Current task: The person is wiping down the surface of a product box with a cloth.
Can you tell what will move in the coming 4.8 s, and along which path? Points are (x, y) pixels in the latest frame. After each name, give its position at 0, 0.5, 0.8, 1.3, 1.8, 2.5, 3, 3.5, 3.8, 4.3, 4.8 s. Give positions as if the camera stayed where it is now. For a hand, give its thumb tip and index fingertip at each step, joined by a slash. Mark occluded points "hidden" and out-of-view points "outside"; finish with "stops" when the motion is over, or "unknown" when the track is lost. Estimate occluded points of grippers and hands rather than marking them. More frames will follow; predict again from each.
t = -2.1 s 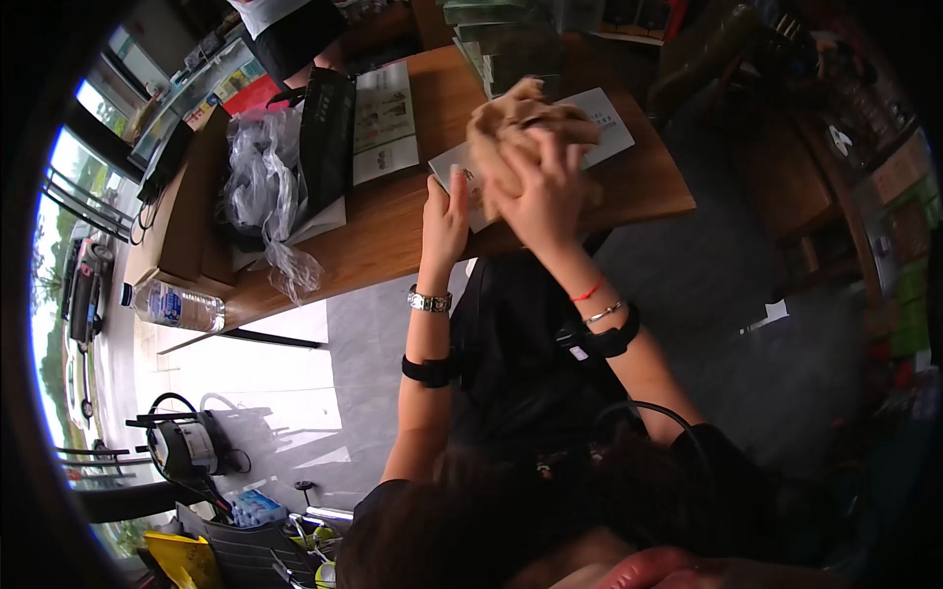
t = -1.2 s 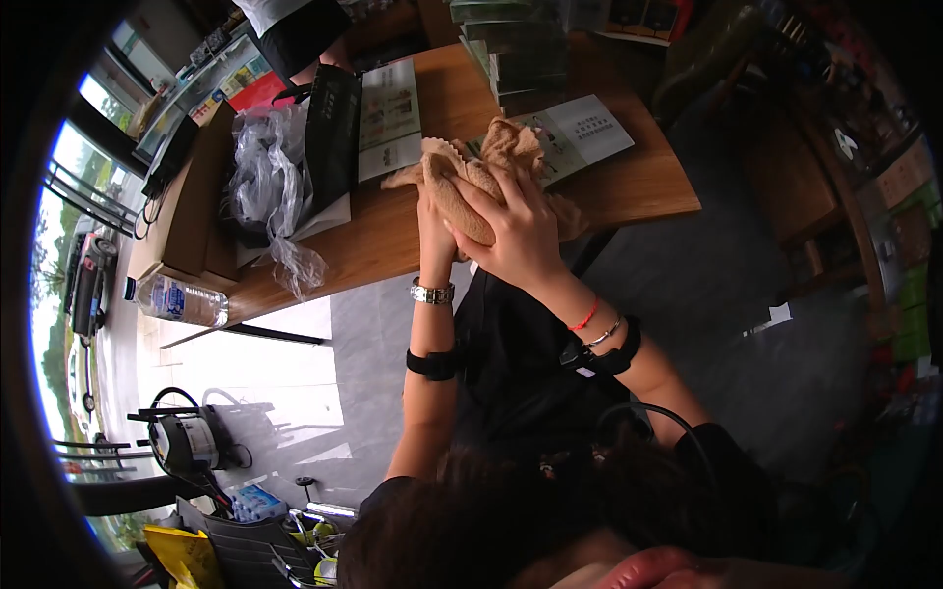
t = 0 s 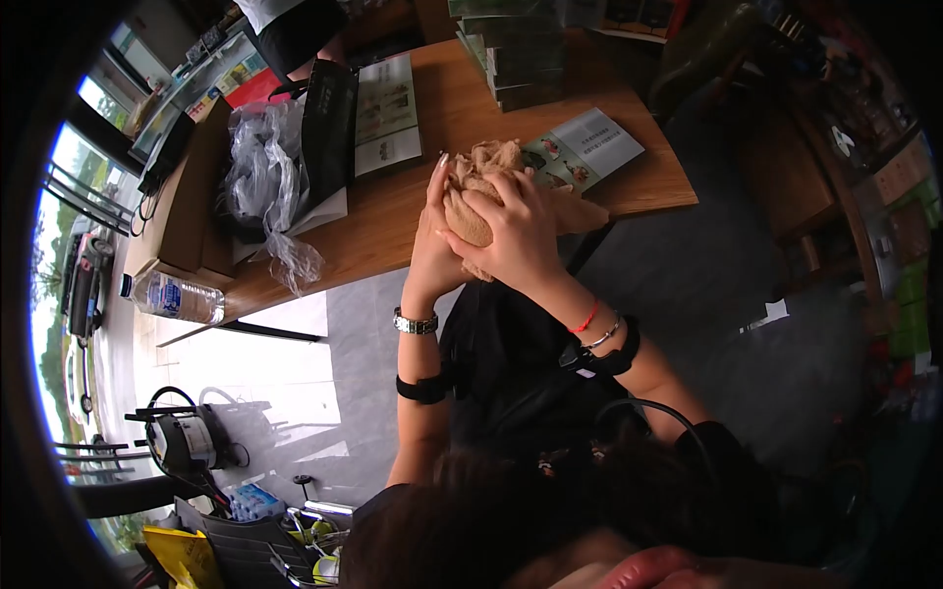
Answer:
tan cloth: (489, 188) (614, 116) (518, 149) (557, 117) (484, 161) (488, 163) (568, 125) (493, 166) (583, 128) (536, 156) (511, 165)
green and white illustrated box: (557, 171) (540, 177) (531, 184) (534, 181) (551, 176) (558, 173) (530, 181) (557, 168) (537, 179) (529, 180) (544, 177)
left hand: (505, 246)/(457, 157) (497, 259)/(439, 164) (507, 261)/(431, 171) (504, 258)/(420, 171) (502, 255)/(393, 181) (503, 258)/(414, 173) (505, 258)/(419, 172) (505, 261)/(425, 178) (501, 255)/(459, 189) stops
right hand: (449, 227)/(466, 193) (603, 113)/(625, 96) (489, 166)/(502, 134) (545, 103)/(555, 88) (419, 194)/(419, 176) (460, 196)/(460, 159) (547, 135)/(562, 101) (487, 190)/(488, 145) (566, 137)/(575, 100) (531, 177)/(533, 134) (486, 204)/(489, 160)

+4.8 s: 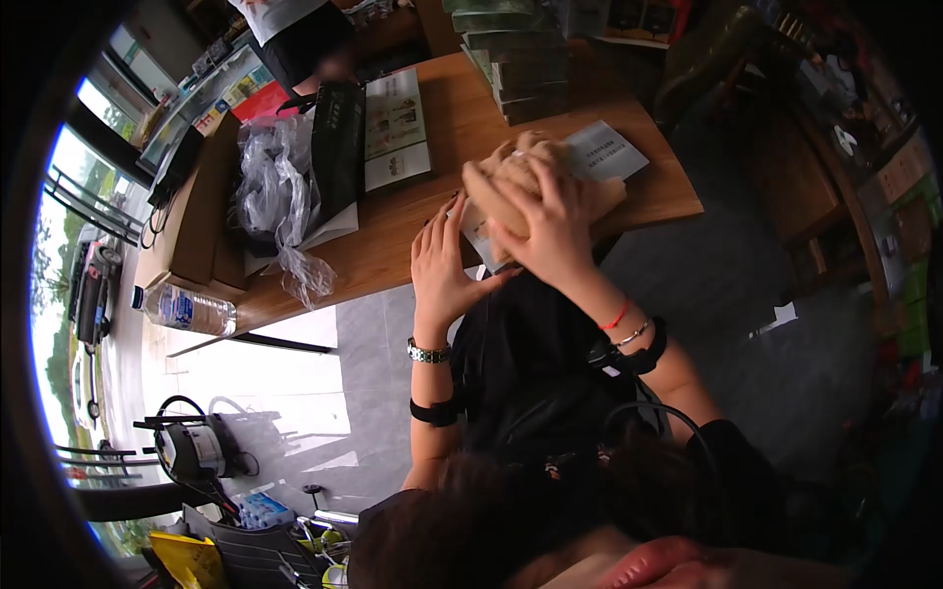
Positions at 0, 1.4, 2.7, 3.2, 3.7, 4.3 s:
tan cloth: (519, 180) (546, 155) (456, 215) (599, 164) (593, 156) (604, 160)
green and white illustrated box: (551, 191) (540, 212) (559, 200) (551, 210) (545, 212) (547, 220)
left hand: (505, 265)/(464, 202) (491, 244)/(499, 205) (493, 257)/(412, 211) (499, 266)/(501, 215) (516, 261)/(502, 217) (514, 261)/(501, 218)
right hand: (496, 219)/(498, 176) (558, 149)/(576, 118) (458, 274)/(443, 257) (615, 162)/(622, 134) (566, 167)/(590, 144) (604, 171)/(620, 143)

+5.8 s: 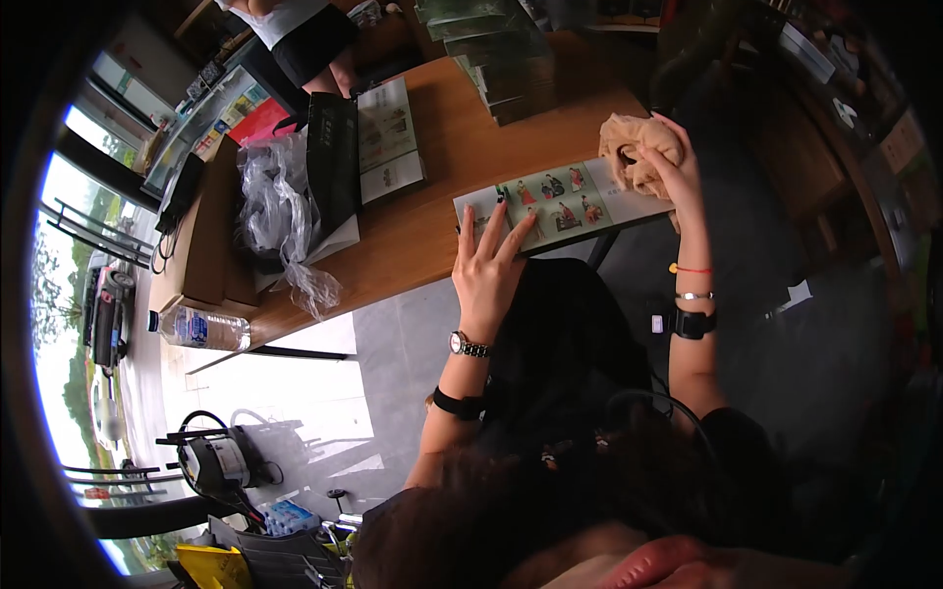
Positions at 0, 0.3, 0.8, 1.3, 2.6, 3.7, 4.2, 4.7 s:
tan cloth: (638, 153) (659, 170) (584, 159) (511, 196) (632, 121) stops
green and white illustrated box: (560, 206) (553, 202) (533, 206) (540, 196) (360, 147) (372, 125) (392, 114) (379, 103)
left hand: (511, 251)/(530, 208) (518, 250)/(530, 207) (524, 253)/(450, 195) (523, 264)/(449, 204) (383, 195)/(386, 157) (423, 178)/(411, 136) (437, 173)/(425, 136) (403, 140)/(373, 114)
right hand: (647, 135)/(654, 111) (690, 173)/(690, 149) (549, 182)/(558, 126) (512, 198)/(500, 147) (646, 102)/(650, 88) stops

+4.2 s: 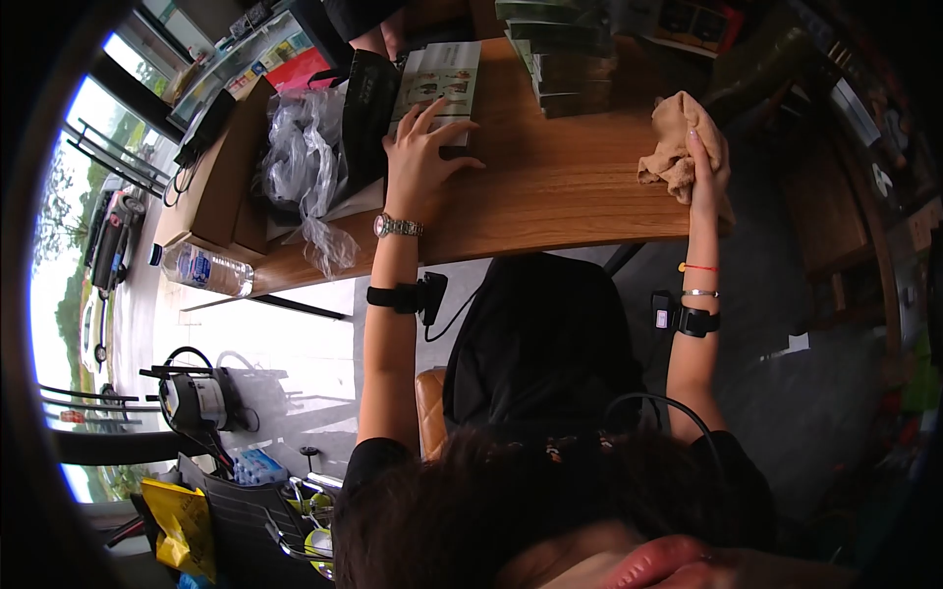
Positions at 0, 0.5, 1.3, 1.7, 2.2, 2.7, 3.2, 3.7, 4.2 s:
green and white illustrated box: (439, 88) (428, 75) (428, 86) (430, 81) (474, 85) (455, 82) stops
green and white illustrated box: (454, 138) (454, 138) (454, 138) (450, 135) (485, 151) (483, 139) stops
left hand: (474, 157)/(469, 117) (446, 117)/(420, 85) (464, 139)/(433, 96) (468, 110)/(392, 85) (498, 127)/(429, 84) (487, 114)/(425, 99) (487, 109)/(420, 82) stops

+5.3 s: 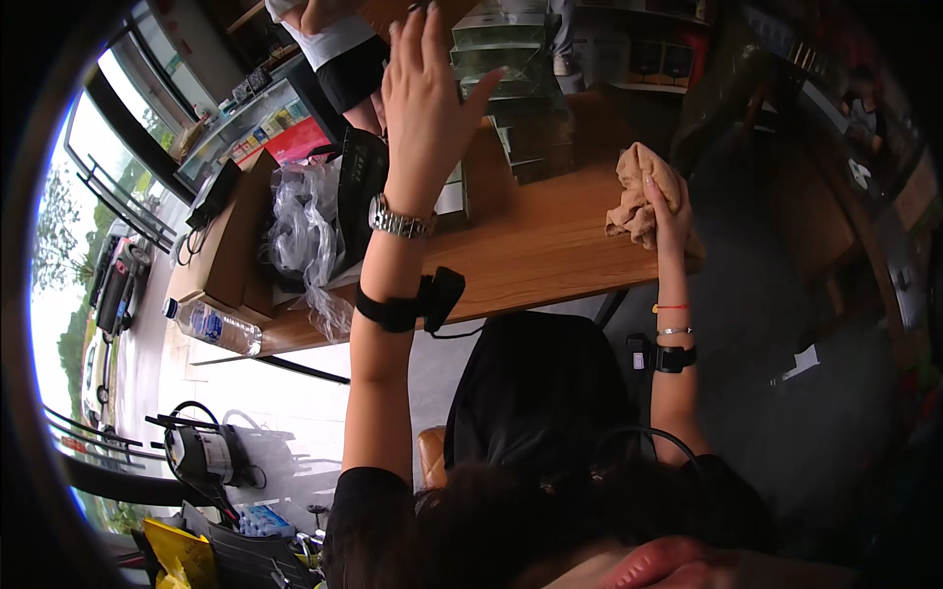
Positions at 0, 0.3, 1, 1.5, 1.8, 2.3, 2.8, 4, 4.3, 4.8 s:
tan cloth: (642, 194) (639, 194) (640, 195) (641, 195) (644, 165) (725, 180) (551, 250) (632, 196) (592, 237) (631, 194)
green and white illustrated box: (501, 21) (515, 10) (518, 14) (447, 27) (542, 238) (577, 247) (585, 230) (574, 244) (584, 240) (570, 246)
left hand: (500, 71)/(437, 17) (523, 50)/(511, 13) (546, 42)/(494, 14) (359, 79)/(358, 64) (433, 302)/(438, 249) (523, 315)/(515, 243) (525, 306)/(515, 232) (526, 308)/(519, 236) (530, 305)/(504, 216) (526, 306)/(488, 207)

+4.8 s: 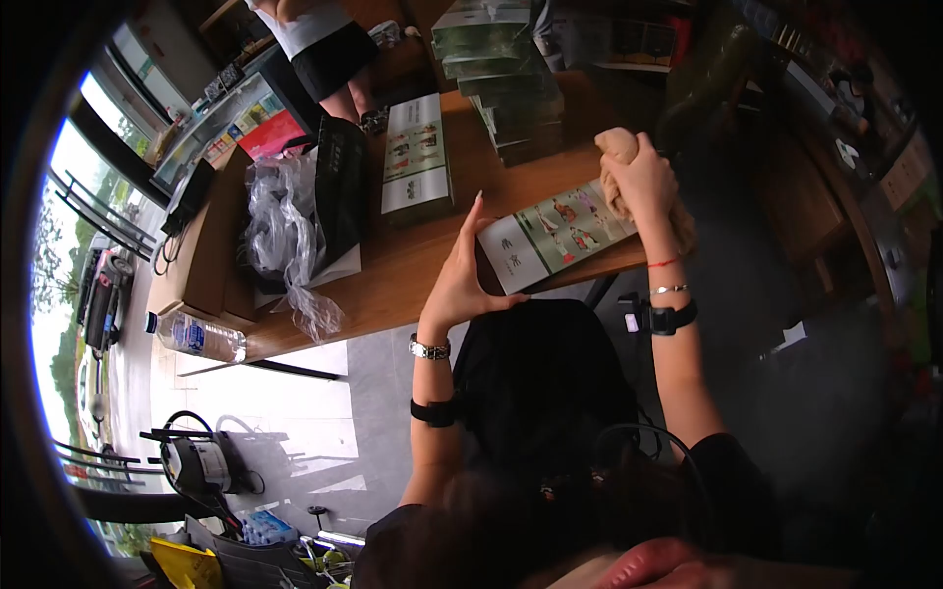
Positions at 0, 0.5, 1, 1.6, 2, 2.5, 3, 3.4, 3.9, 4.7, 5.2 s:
tan cloth: (625, 174) (548, 239) (631, 174) (599, 188) (614, 201) (580, 218) (618, 204) (547, 250) (651, 179) (611, 194) (652, 177)
green and white illustrated box: (566, 230) (581, 217) (561, 228) (555, 233) (552, 233) (557, 232) (555, 232) (577, 220) (560, 228) stops
left hand: (522, 295)/(477, 191) (519, 289)/(447, 193) (523, 292)/(455, 189) (518, 294)/(480, 192) (525, 295)/(468, 190) (519, 293)/(471, 190) (524, 294)/(479, 189) (520, 293)/(468, 193) (524, 296)/(480, 190) (521, 290)/(455, 190) (532, 283)/(472, 189)
right hand: (604, 152)/(631, 144) (463, 212)/(488, 199) (605, 150)/(638, 141) (564, 170)/(593, 156) (574, 179)/(609, 165) (549, 208)/(573, 181) (582, 181)/(614, 165) (488, 237)/(508, 205) (632, 156)/(662, 148) (583, 177)/(604, 151) (632, 156)/(661, 146)

